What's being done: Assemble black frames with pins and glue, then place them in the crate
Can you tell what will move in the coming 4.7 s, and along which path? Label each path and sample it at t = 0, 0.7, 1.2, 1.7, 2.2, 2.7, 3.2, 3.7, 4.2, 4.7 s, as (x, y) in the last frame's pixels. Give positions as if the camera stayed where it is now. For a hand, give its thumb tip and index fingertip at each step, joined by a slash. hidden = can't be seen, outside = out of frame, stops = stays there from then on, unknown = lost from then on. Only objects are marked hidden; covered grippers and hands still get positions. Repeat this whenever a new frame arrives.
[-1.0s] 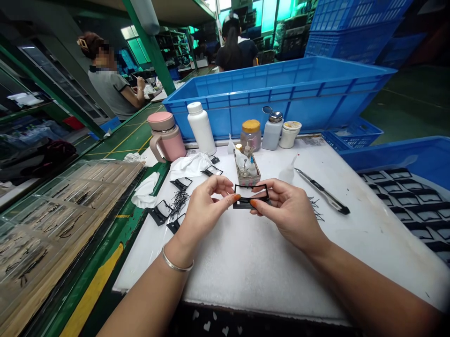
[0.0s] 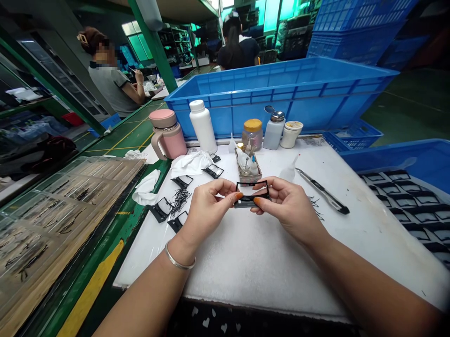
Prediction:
black plastic frame: (252, 196) (251, 194) (251, 195) (251, 195) (251, 194) (261, 196) (242, 188) (246, 191) (254, 199) (254, 198)
left hand: (243, 193)/(238, 195) (243, 194)/(239, 193) (242, 195)/(239, 195) (243, 196)/(240, 196) (243, 195)/(239, 196) (257, 211)/(252, 186) (240, 192)/(242, 187) (245, 193)/(242, 184) (254, 205)/(255, 205) (253, 205)/(256, 205)
right hand: (253, 198)/(254, 189) (250, 196)/(252, 194) (250, 198)/(254, 195) (251, 198)/(253, 196) (254, 197)/(252, 194) (269, 186)/(268, 197) (266, 180)/(258, 191) (261, 189)/(265, 202) (267, 193)/(271, 205) (267, 193)/(269, 204)

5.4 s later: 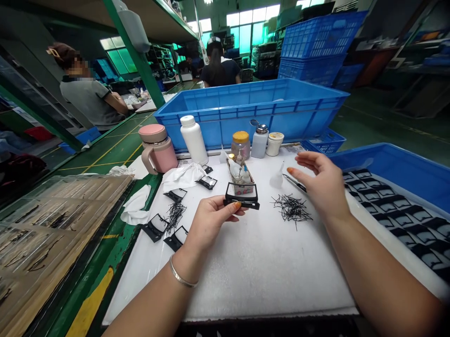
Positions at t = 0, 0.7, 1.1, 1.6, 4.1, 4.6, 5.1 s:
translucent glue squeeze bottle: (277, 180) (308, 178) (282, 198) (278, 198) hidden hidden hidden
right hand: (288, 168)/(298, 155) (305, 178)/(314, 166) (275, 202)/(278, 193) (272, 203)/(275, 195) unknown

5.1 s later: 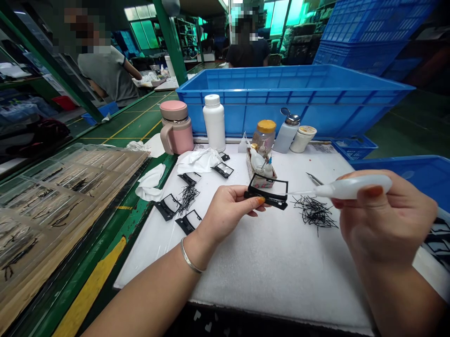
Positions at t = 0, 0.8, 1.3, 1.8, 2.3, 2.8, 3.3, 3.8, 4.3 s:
black plastic frame: (268, 192) (254, 183) (245, 176) (249, 177) (253, 183) (252, 182) (251, 181) (250, 179) (239, 170)
thin metal needle tool: hidden hidden hidden (300, 152) (285, 170) (288, 169) (284, 172) (296, 169) (286, 153)
left hand: (266, 199)/(268, 203) (253, 190)/(256, 192) (244, 184)/(248, 185) (248, 186)/(250, 189) (252, 189)/(254, 194) (251, 189)/(253, 193) (250, 188)/(253, 190) (249, 187)/(251, 190) (239, 179)/(242, 179)

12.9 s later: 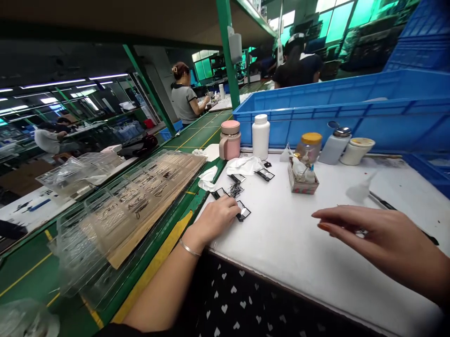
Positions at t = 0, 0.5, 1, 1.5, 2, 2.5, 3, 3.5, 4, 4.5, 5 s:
black plastic frame: (241, 211) (306, 190) (340, 187) (366, 181) (375, 182) (357, 185) (351, 187) (325, 199) (319, 202) stops
left hand: (234, 212)/(240, 215) (304, 190)/(298, 189) (331, 193)/(335, 195) (358, 224)/(359, 225) (364, 234)/(364, 241) (360, 237)/(355, 235) (352, 224)/(357, 231) (317, 195)/(321, 197) (314, 199)/(318, 203) (321, 201)/(323, 203) (319, 202)/(323, 203)
right hand: (326, 224)/(317, 221) (335, 193)/(319, 196) (364, 179)/(342, 191) (385, 177)/(365, 181) (393, 176)/(370, 181) (371, 180)/(354, 184) (363, 183)/(348, 186) (332, 200)/(321, 199) (330, 200)/(318, 202) stops

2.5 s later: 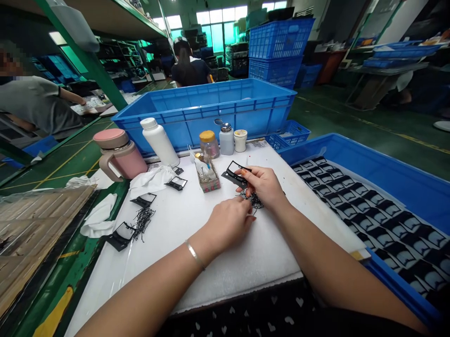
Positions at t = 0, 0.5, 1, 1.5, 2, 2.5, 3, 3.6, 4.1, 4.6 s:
black plastic frame: (236, 174) (234, 177) (222, 194) (220, 198) (220, 197) (219, 197) (218, 198) (215, 195) stops
left hand: (250, 215)/(248, 214) (241, 209)/(244, 213) (211, 195)/(215, 195) (212, 199)/(216, 201) (217, 200)/(219, 200) (216, 201)/(219, 200) (216, 200)/(219, 200) (215, 195)/(207, 181) (214, 194)/(210, 186) (215, 195)/(211, 186)
right hand: (239, 170)/(235, 174) (236, 173)/(233, 176) (223, 196)/(217, 196) (221, 197)/(217, 200) (222, 197)/(215, 198) (222, 197)/(215, 199) (220, 201)/(211, 198) (220, 198)/(212, 196) stops

